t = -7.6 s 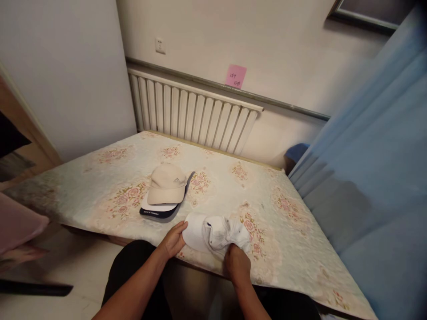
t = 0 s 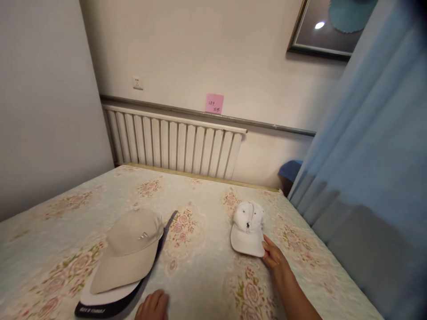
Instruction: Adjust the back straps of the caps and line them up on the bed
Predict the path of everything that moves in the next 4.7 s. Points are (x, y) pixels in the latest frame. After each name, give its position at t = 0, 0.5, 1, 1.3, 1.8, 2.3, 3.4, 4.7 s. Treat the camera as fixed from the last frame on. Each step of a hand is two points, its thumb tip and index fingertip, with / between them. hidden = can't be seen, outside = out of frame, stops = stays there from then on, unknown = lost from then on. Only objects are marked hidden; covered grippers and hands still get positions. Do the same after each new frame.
white cap with small dark logo: (248, 228) (252, 233) (257, 237) stops

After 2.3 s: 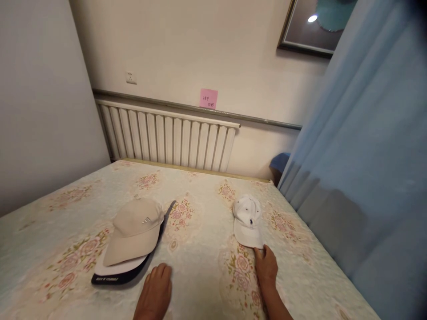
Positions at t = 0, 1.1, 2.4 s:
right hand: (257, 247)/(263, 245) (257, 248)/(264, 247) (207, 288)/(213, 277)

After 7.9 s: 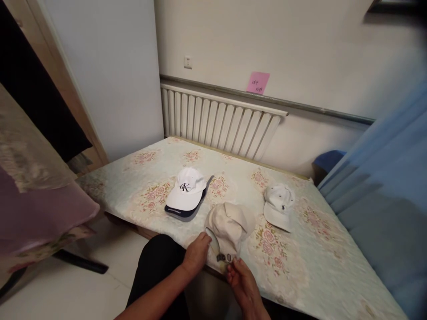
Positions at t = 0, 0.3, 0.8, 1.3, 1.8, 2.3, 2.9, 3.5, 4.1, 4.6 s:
beige cap: (230, 229) (230, 230) (233, 230) (239, 230) stops
left hand: (208, 247)/(213, 246) (211, 246)/(214, 246) (215, 255)/(213, 255) (223, 260)/(226, 264) (237, 262)/(239, 267) (244, 262)/(248, 260) (240, 253)/(240, 257) (243, 256)/(241, 260) stops
right hand: (234, 259)/(236, 260) (236, 259)/(238, 260) (243, 259)/(244, 258) (246, 265)/(249, 259) (252, 260)/(249, 262) (253, 257)/(246, 266) (248, 264)/(249, 264) (247, 267)/(249, 267) stops

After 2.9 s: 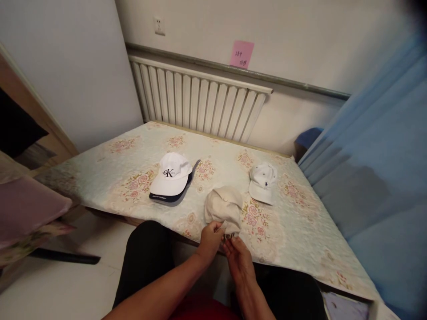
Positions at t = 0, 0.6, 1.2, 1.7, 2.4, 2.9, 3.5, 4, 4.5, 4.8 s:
left hand: (224, 229)/(225, 232) (227, 230)/(226, 234) (228, 232)/(227, 234) (228, 231)/(226, 235) (225, 240)/(224, 243) (225, 241)/(225, 245) stops

